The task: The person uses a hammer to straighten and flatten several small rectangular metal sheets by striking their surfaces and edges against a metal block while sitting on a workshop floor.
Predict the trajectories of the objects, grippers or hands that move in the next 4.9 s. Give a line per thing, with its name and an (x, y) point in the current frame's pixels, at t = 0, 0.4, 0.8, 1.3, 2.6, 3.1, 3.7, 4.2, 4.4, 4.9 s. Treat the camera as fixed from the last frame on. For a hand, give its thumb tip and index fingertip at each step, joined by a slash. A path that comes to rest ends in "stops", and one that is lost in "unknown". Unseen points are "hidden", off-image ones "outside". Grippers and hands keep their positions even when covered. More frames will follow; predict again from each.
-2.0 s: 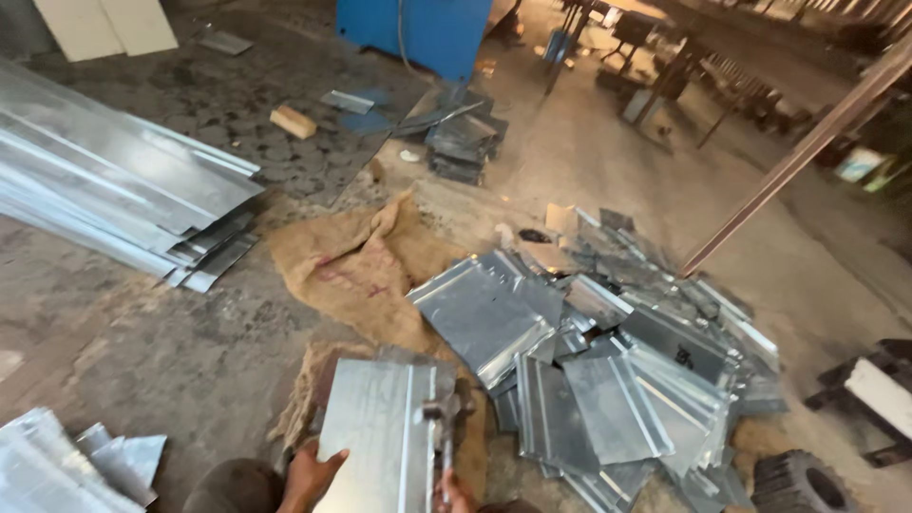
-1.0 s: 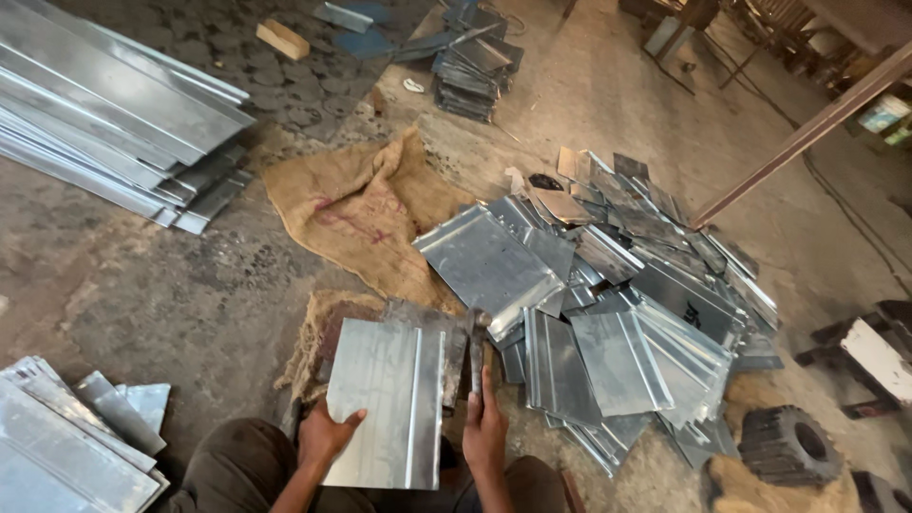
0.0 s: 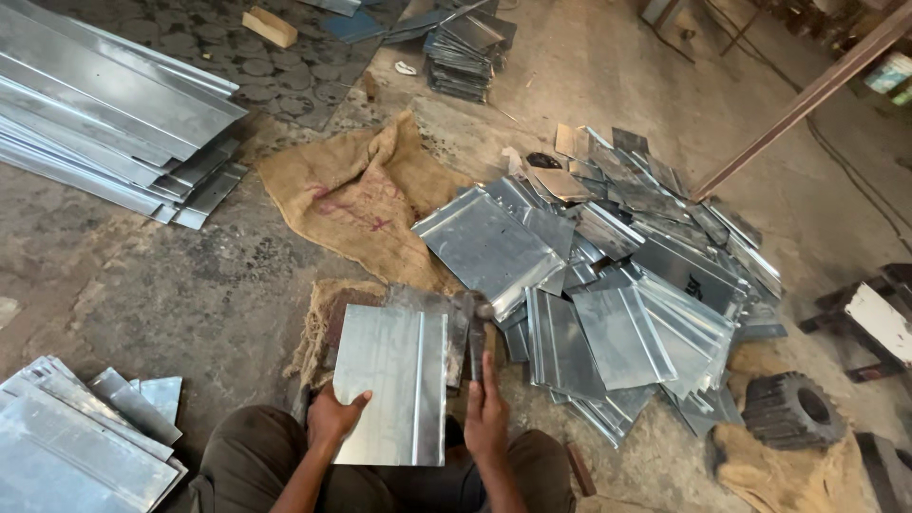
small ribbed metal sheet: (390, 385) (390, 378) (391, 372) (394, 358) (392, 340) (392, 337) (379, 339) (376, 348) (393, 342) (396, 328)
hammer: (476, 345) (485, 341) (474, 354) (481, 343) (488, 350) (484, 348) (504, 327) (458, 348) stops
left hand: (369, 394)/(345, 380) (369, 388)/(345, 378) (372, 381)/(346, 375) (374, 367)/(347, 363) (375, 350)/(347, 352) (375, 346)/(347, 344) (358, 349)/(325, 343) (359, 360)/(328, 362) (375, 354)/(343, 351) (377, 334)/(348, 334)
right hand: (474, 383)/(488, 359) (482, 384)/(496, 356) (471, 389)/(484, 362) (476, 387)/(490, 360) (485, 392)/(497, 364) (475, 383)/(489, 365) (495, 357)/(490, 355) (452, 366)/(456, 358) (456, 363)/(463, 351) (461, 354)/(468, 349)

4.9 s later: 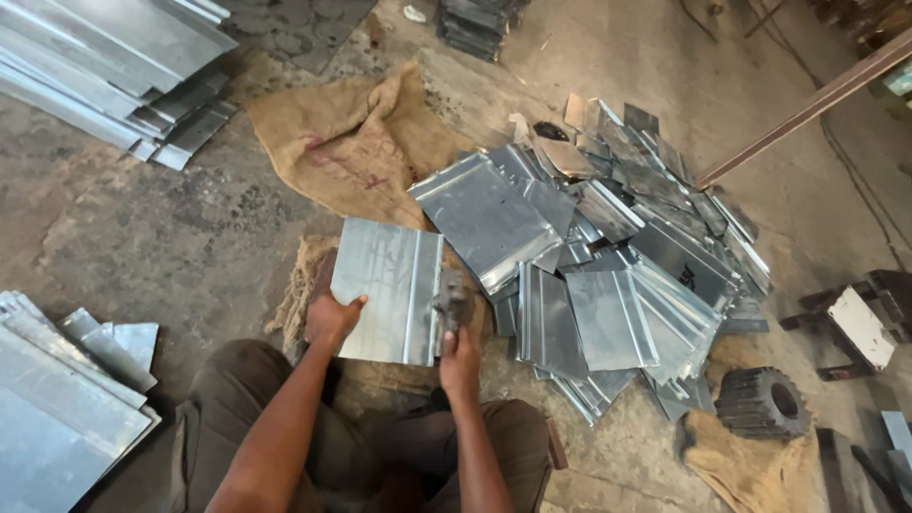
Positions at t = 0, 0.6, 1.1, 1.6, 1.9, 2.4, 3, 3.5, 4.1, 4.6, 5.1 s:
small ribbed metal sheet: (386, 292) (383, 281) (387, 274) (384, 272) (383, 251) (381, 258) (385, 261) (402, 239) (402, 332) (394, 333) (382, 337)
hammer: (455, 316) (470, 316) (474, 316) (460, 325) (471, 320) (455, 327) (459, 340) (490, 380) (499, 395) (507, 370) (488, 356)
left hand: (367, 298)/(336, 294) (363, 290)/(330, 274) (367, 284)/(335, 278) (364, 279)/(335, 267) (364, 264)/(334, 261) (362, 267)/(334, 255) (366, 265)/(338, 262) (365, 260)/(344, 266) (336, 318)/(354, 294) (333, 318)/(307, 300) (359, 349)/(339, 339)
right hand: (453, 326)/(460, 321) (464, 335)/(471, 320) (460, 344)/(473, 326) (452, 344)/(464, 329) (459, 345)/(472, 331) (447, 349)/(463, 330) (451, 355)/(460, 347) (484, 373)/(482, 378) (497, 375)/(491, 387) (489, 389)/(477, 403) (480, 387)/(473, 391)

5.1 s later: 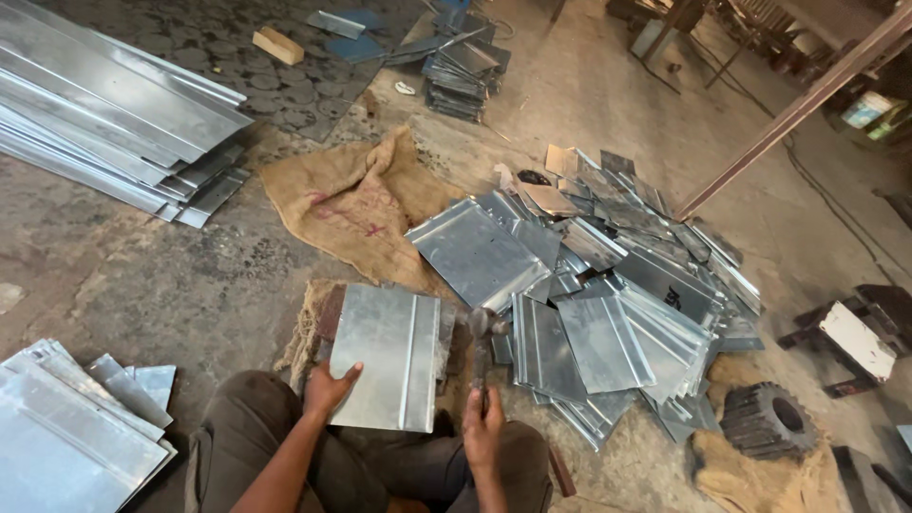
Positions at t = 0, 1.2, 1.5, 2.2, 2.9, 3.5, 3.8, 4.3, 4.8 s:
hammer: (482, 361) (589, 263) (448, 315) (444, 321) (442, 320) (425, 333) (505, 267) (461, 283) (455, 296)
right hand: (476, 389)/(470, 395) (520, 273)/(512, 259) (447, 328)/(445, 341) (452, 337)/(447, 353) (450, 339)/(451, 351) (426, 337)/(432, 350) (473, 305)/(464, 303) (451, 325)/(449, 331) (448, 330)/(445, 335)

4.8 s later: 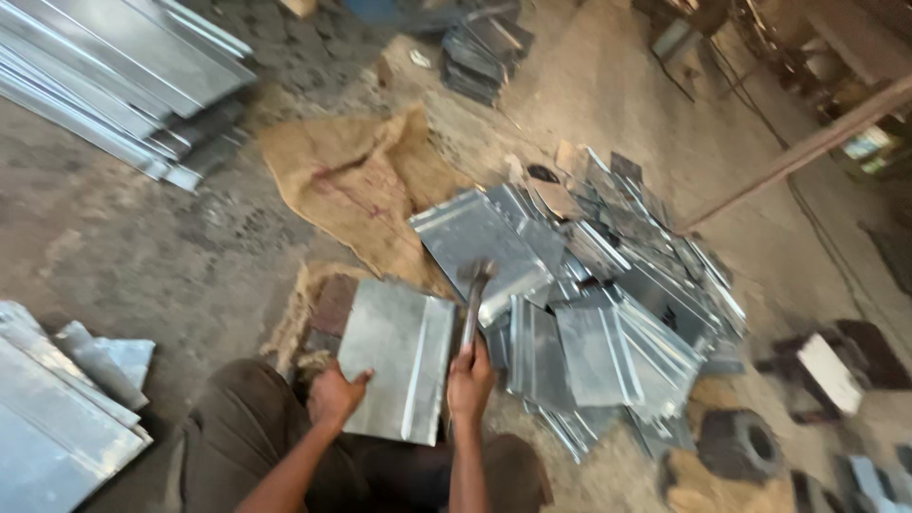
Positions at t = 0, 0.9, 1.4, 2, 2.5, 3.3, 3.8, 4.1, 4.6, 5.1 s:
small ribbed metal sheet: (396, 362) (396, 356) (410, 325) (411, 289) (407, 285) (406, 281) stops
hammer: (473, 308) (452, 308) (506, 346) (683, 365) (562, 322) (659, 410) (590, 356) (464, 351) (472, 358) (506, 367)
left hand: (372, 371)/(339, 371) (374, 362)/(345, 360) (404, 333)/(391, 298) (413, 294)/(407, 267) (406, 290)/(396, 266) (408, 287)/(396, 261) stops
right hand: (464, 344)/(458, 347) (444, 333)/(450, 338) (504, 373)/(495, 376) (632, 368)/(618, 343) (529, 355)/(514, 359) (566, 385)/(556, 365) (544, 387)/(528, 388) (450, 376)/(451, 391) (465, 386)/(457, 399) (472, 379)/(464, 384)

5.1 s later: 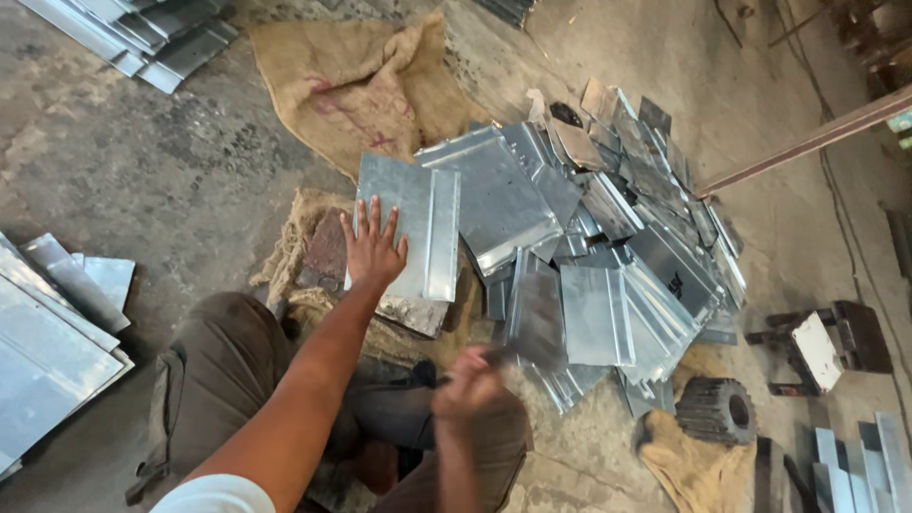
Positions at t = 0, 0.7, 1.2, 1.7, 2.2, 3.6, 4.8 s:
small ribbed metal sheet: (405, 228) (400, 233) (395, 222) (398, 224) (395, 242) (402, 285) (372, 320)
hammer: (510, 346) (474, 304) (444, 302) (434, 307) (470, 319) (509, 348) (489, 276)
left hand: (405, 236)/(394, 205) (399, 238)/(389, 207) (396, 239)/(386, 208) (396, 244)/(387, 213) (392, 251)/(382, 219) (333, 292)/(340, 267) (344, 343)/(314, 333)
right hand: (472, 356)/(462, 356) (466, 334)/(451, 344) (446, 333)/(434, 350) (437, 339)/(433, 343) (463, 347)/(454, 350) (499, 360)/(485, 365) (471, 312)/(493, 284)

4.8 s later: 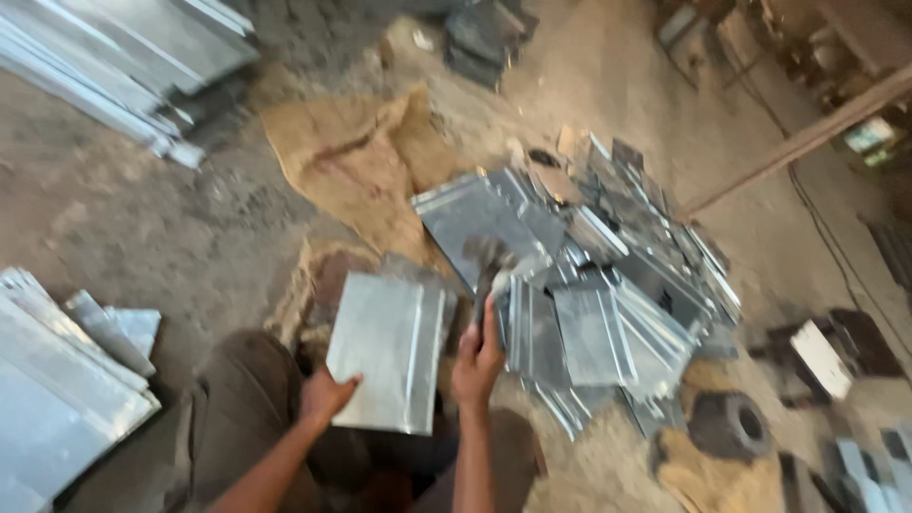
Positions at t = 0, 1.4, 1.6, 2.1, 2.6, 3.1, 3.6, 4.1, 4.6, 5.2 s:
small ribbed metal sheet: (386, 353) (385, 343) (388, 352) (388, 353) (390, 336) (387, 336) (396, 313) (411, 262) stops
hammer: (483, 292) (450, 314) (485, 304) (463, 298) (465, 298) (438, 321) (468, 317) (510, 317) (501, 302) (517, 335)
left hand: (361, 376)/(334, 370) (361, 372)/(333, 367) (361, 377)/(335, 366) (361, 373)/(333, 368) (363, 356)/(336, 348) (364, 355)/(333, 351) (375, 328)/(342, 327) (405, 287)/(396, 260) stops
right hand: (470, 326)/(487, 299) (451, 335)/(466, 312) (468, 337)/(490, 315) (453, 327)/(469, 302) (454, 332)/(472, 308) (441, 335)/(454, 309) (463, 339)/(478, 318) (494, 356)/(516, 330) (483, 342)/(505, 318) (481, 355)/(489, 337)

